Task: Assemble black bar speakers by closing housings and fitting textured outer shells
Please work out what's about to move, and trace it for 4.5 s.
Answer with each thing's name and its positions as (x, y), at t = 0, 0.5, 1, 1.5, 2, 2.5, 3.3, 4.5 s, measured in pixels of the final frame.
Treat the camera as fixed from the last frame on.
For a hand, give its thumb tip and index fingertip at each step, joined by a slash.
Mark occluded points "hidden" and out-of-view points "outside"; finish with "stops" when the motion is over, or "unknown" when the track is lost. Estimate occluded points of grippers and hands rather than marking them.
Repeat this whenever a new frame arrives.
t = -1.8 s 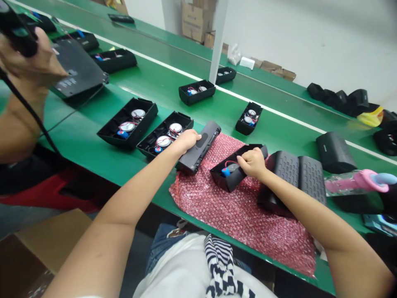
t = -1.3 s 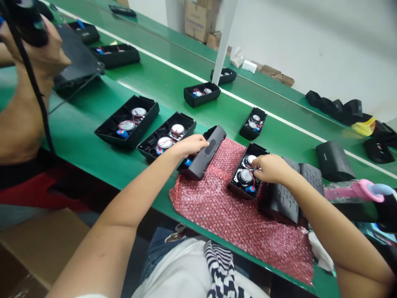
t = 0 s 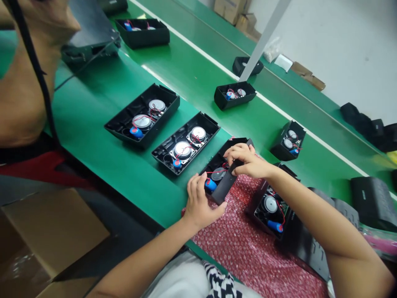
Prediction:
black speaker housing with drivers and blue battery: (226, 170) (224, 169) (228, 170) (227, 170) (230, 173) (232, 176) (233, 175) (235, 177)
left hand: (223, 200)/(206, 174) (223, 198)/(204, 173) (226, 201)/(212, 178) (225, 200)/(211, 177) (226, 203)/(217, 181) (228, 207)/(226, 191) (227, 205)/(226, 188) (228, 208)/(232, 197)
right hand: (232, 172)/(233, 168) (227, 167)/(228, 168) (228, 191)/(235, 172) (229, 189)/(236, 176) (231, 197)/(235, 177) (236, 202)/(241, 184) (238, 203)/(243, 187) (237, 206)/(244, 193)

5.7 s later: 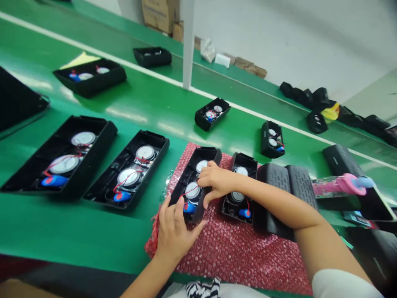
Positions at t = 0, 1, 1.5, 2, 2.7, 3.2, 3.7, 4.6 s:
black speaker housing with drivers and blue battery: (196, 183) (211, 177) (211, 177) (211, 177) hidden hidden hidden hidden
black speaker housing with drivers and blue battery: (131, 170) (135, 172) (139, 171) (140, 171) stops
black speaker housing with drivers and blue battery: (65, 157) (65, 157) (65, 157) (65, 157) (76, 158) stops
left hand: (203, 216)/(182, 198) (139, 202)/(75, 198) (145, 202)/(83, 194) (147, 202)/(85, 195) (94, 187)/(17, 181) (94, 188)/(18, 182) (90, 188)/(25, 183) (85, 189)/(26, 184)
right hand: (201, 208)/(209, 190) (144, 192)/(143, 176) (138, 198)/(154, 178) (137, 197)/(154, 179) (94, 172)/(91, 159) (89, 177)/(93, 164) (90, 181)/(91, 163) (85, 182)/(90, 163)

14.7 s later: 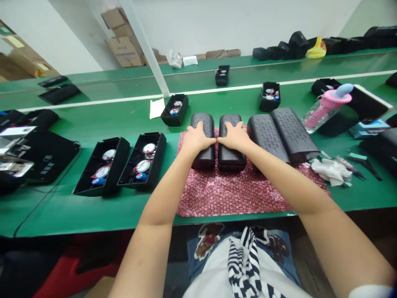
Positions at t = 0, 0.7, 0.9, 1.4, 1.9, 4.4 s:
left hand: (216, 139)/(200, 122) (215, 140)/(202, 123) (216, 140)/(202, 123) (213, 126)/(200, 113) (215, 129)/(205, 116) (367, 242)/(344, 203)
right hand: (217, 140)/(227, 126) (218, 139)/(227, 128) (219, 139)/(227, 128) (222, 125)/(227, 121) (221, 132)/(227, 122) unknown

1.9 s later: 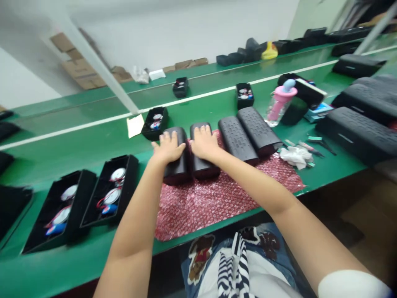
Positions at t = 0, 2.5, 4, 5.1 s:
black textured outer shell: (176, 155) (168, 161) stops
black textured outer shell: hidden (273, 201) (121, 244) (71, 203)
left hand: (183, 141)/(172, 130) (306, 224)/(297, 189) (79, 265)/(160, 214) (83, 195)/(51, 196)

